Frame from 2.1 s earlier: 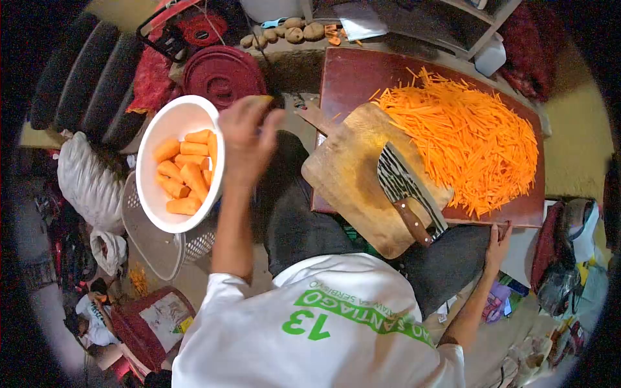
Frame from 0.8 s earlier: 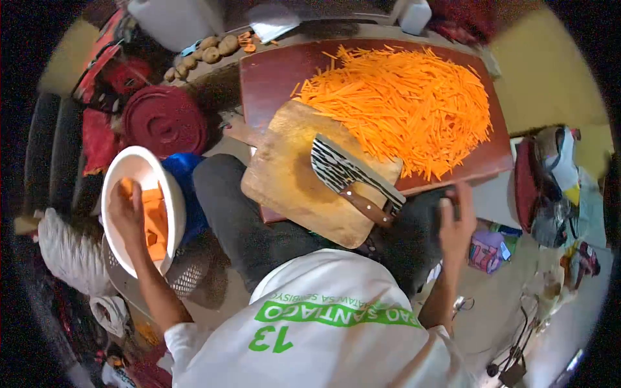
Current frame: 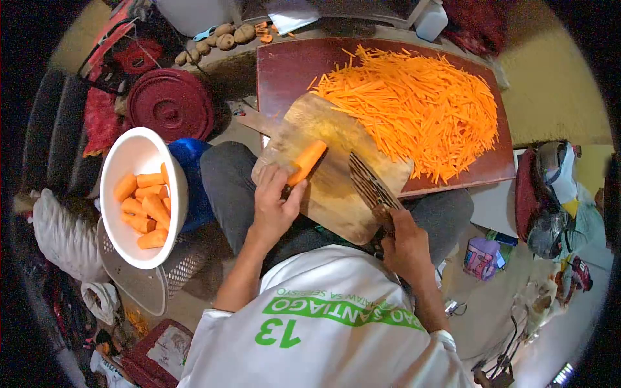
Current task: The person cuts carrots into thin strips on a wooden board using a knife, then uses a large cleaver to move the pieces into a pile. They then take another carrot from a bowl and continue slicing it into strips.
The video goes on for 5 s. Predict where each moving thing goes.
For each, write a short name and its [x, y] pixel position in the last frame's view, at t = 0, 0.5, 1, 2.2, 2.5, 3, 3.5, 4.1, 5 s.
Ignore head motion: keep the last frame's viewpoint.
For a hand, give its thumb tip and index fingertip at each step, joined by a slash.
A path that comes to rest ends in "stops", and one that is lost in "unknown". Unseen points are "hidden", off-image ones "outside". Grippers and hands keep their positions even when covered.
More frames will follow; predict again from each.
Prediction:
cleaver with wooden handle: [374, 191] [371, 195] [366, 197] [402, 187] [399, 189] [394, 192] [372, 179] [375, 191] [369, 186]
peeled carrot, thick end: [306, 163] [342, 170] [338, 171] [315, 118] [299, 78] [295, 81] stops
tapered carrot half: hidden hidden [356, 162] [362, 164] [362, 164] [364, 162] [358, 175] [344, 164] [345, 162]
left hand: [300, 185]/[293, 171] [342, 188]/[342, 173] [337, 193]/[341, 177] [316, 128]/[315, 100] [303, 84]/[302, 63] [359, 168]/[356, 142] [359, 184]/[360, 158] [339, 189]/[348, 171] [335, 182]/[350, 163]
right hand: [387, 237]/[389, 207] [381, 235]/[388, 203] [381, 237]/[383, 200] [405, 222]/[415, 194] [404, 226]/[412, 200] [398, 228]/[406, 202] [382, 213]/[385, 188] [385, 227]/[386, 203] [380, 220]/[381, 197]

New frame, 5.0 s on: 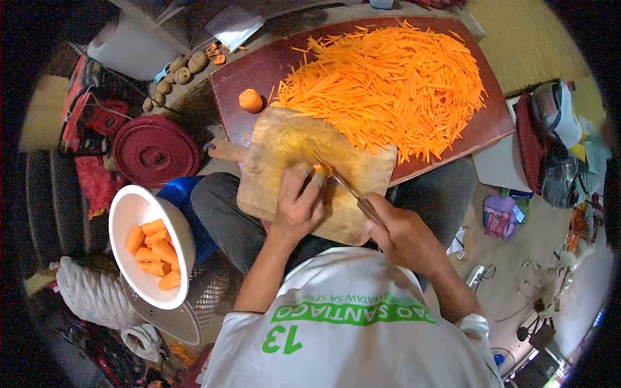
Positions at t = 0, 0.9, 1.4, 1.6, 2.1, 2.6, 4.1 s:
cleaver with wooden handle: [349, 189] [346, 188] [341, 181] [340, 174] [332, 184] [336, 182] [336, 180]
right hand: [366, 225]/[364, 199] [371, 228]/[368, 201] [358, 211]/[354, 186] [362, 209]/[359, 185] [356, 221]/[352, 194] [357, 217]/[354, 190] [356, 210]/[355, 194]

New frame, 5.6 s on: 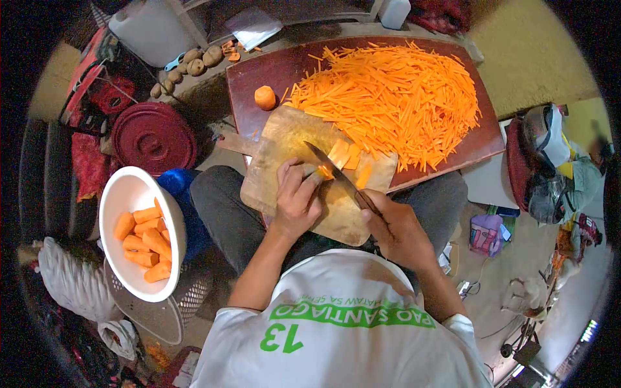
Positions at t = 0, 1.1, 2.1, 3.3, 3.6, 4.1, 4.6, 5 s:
cleaver with wooden handle: [343, 179] [340, 180] [362, 175] [410, 183] [407, 188] [397, 190] [383, 194] [373, 201]
tapered carrot half: [324, 173] [322, 173] [335, 164] hidden hidden hidden hidden hidden
narrow carrot slice: hidden hidden hidden hidden hidden [341, 159] [328, 148] [309, 154]
left hand: [314, 190]/[321, 176] [313, 191]/[319, 178] [340, 187]/[336, 170] [383, 191]/[385, 164] [367, 171]/[369, 154] [342, 169]/[341, 147] [324, 153]/[322, 140] [306, 155]/[304, 142]
right hand: [362, 213]/[360, 197] [362, 214]/[359, 198] [383, 199]/[373, 198] [416, 222]/[417, 205] [413, 227]/[418, 208] [408, 228]/[411, 211] [395, 223]/[396, 206] [386, 233]/[385, 216]

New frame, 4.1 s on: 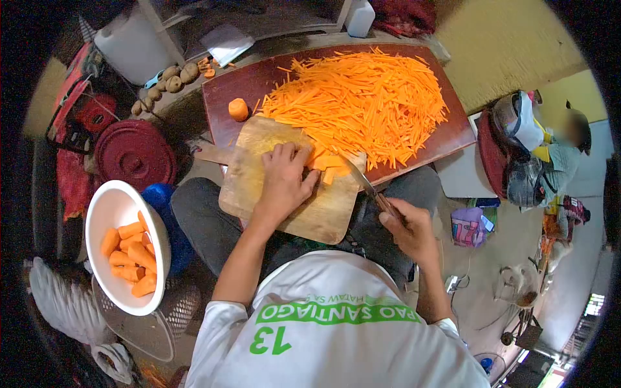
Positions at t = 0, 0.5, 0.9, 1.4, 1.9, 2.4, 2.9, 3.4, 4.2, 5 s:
cleaver with wooden handle: [366, 184] [352, 189] [343, 196] [337, 193] [352, 195] [323, 203] [313, 202] [307, 197] [298, 191] [299, 195]
narrow carrot slice: [310, 160] [297, 151] [280, 157] [296, 155] [284, 187] [288, 192] [291, 186] [291, 185] [294, 192] [291, 193]
left hand: [312, 170]/[309, 149] [294, 156]/[291, 144] [277, 159]/[275, 147] [292, 167]/[294, 159] [292, 196]/[287, 180] [283, 203]/[285, 186] [289, 207]/[293, 188] [289, 207]/[290, 189] [288, 211]/[287, 191] [285, 204]/[283, 189]
right hand: [380, 219]/[382, 203] [366, 215]/[366, 199] [358, 225]/[357, 210] [352, 222]/[352, 208] [365, 228]/[365, 211] [343, 230]/[339, 217] [336, 234]/[331, 213] [325, 223]/[321, 204] [315, 212]/[313, 198] [315, 215]/[309, 198]

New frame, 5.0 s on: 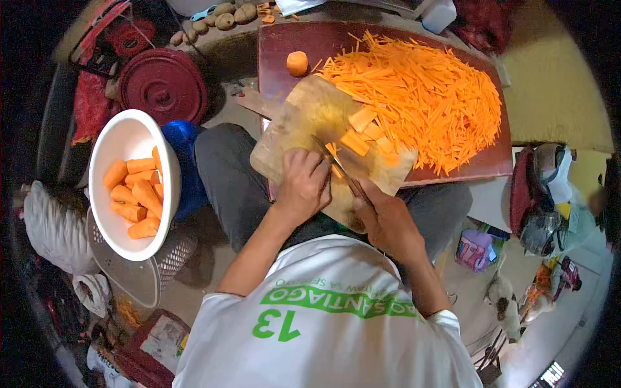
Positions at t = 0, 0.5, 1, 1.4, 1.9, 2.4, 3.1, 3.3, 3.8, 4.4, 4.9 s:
cleaver with wooden handle: [347, 176] [343, 176] [369, 169] [363, 187] [353, 199] [343, 208] [373, 166] [364, 169] [357, 179] [352, 169] [354, 171]
narrow carrot slice: [336, 170] [329, 162] [340, 159] [361, 168] hidden hidden hidden hidden hidden hidden hidden
flat rectangular carrot slice: [355, 143] [355, 143] [355, 143] [355, 143] [356, 144] [354, 142] [319, 146] [328, 156] [334, 158] stops
left hand: [326, 179]/[329, 163] [326, 174]/[328, 164] [331, 167]/[333, 155] [350, 159]/[353, 130] [348, 156]/[353, 125] [349, 148]/[355, 134] [320, 163]/[306, 153] [336, 171]/[323, 162] [332, 174]/[337, 155] [329, 178]/[338, 160] [334, 171]/[337, 159]
right hand: [359, 203]/[357, 182] [356, 203]/[354, 183] [383, 206]/[386, 182] [373, 222]/[376, 194] [360, 232]/[362, 207] [360, 240]/[359, 212] [391, 202]/[389, 174] [379, 203]/[376, 174] [367, 220]/[372, 185] [364, 204]/[364, 175] [365, 205]/[365, 178]

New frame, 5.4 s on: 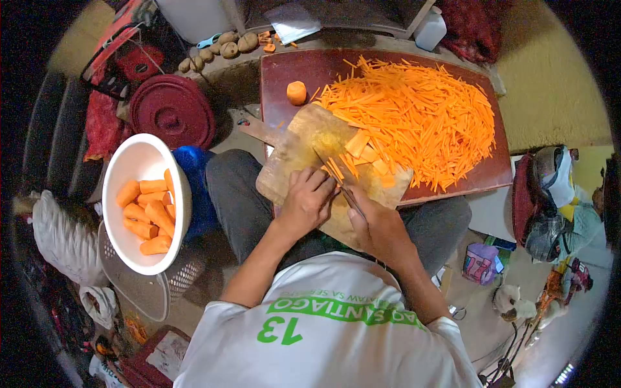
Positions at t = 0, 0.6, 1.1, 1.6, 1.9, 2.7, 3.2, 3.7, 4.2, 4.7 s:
cleaver with wooden handle: [342, 184] [342, 188] [349, 200] [349, 205] [349, 203] [335, 181] [343, 190] [339, 194] [334, 184] [340, 192]
left hand: [332, 194]/[336, 182] [320, 204]/[335, 187] [320, 205]/[334, 187] [325, 206]/[333, 188] [324, 209]/[333, 189] [324, 209]/[334, 186] [325, 204]/[334, 184] stops
right hand: [354, 213]/[351, 189] [351, 220]/[353, 190] [362, 231]/[363, 202] [359, 244]/[364, 209] [361, 244]/[364, 209] [351, 212]/[351, 182] [354, 226]/[355, 194] [350, 225]/[349, 198] [346, 215]/[346, 187] [349, 223]/[349, 200]

